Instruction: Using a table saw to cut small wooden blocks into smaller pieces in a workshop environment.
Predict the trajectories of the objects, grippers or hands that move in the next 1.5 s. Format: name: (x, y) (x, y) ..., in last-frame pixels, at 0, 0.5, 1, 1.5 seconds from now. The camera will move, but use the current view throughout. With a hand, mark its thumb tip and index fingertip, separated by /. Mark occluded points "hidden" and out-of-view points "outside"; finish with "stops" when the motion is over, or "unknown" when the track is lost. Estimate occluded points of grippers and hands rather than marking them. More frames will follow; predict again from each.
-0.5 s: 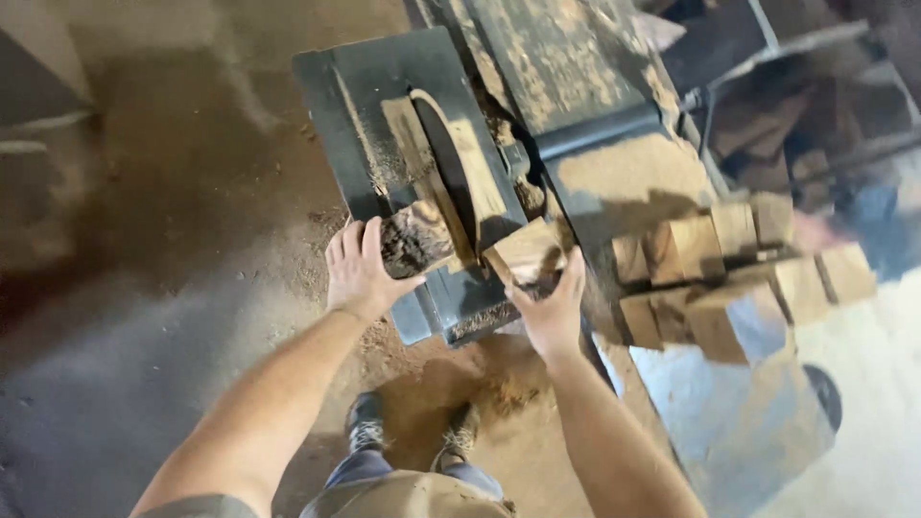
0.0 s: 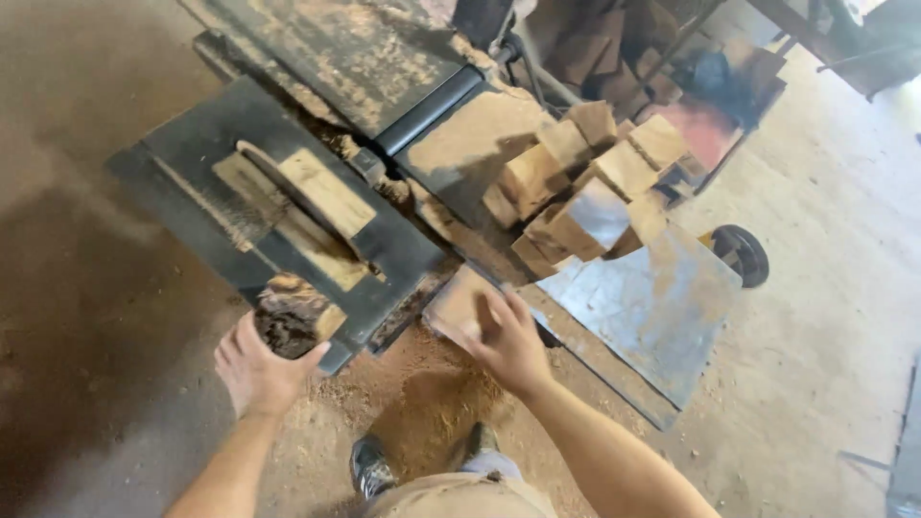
dark bark-covered wood chunk: (296, 315) (374, 379) (601, 419) (754, 493)
light cut wooden block: (465, 307) (604, 304) (595, 262) (595, 262)
left hand: (322, 351)/(246, 315) (407, 399)/(341, 398) (618, 438)/(564, 411) outside/(737, 455)
right hand: (461, 344)/(486, 291) (630, 322)/(643, 294) (655, 396)/(628, 347) outside/(769, 452)

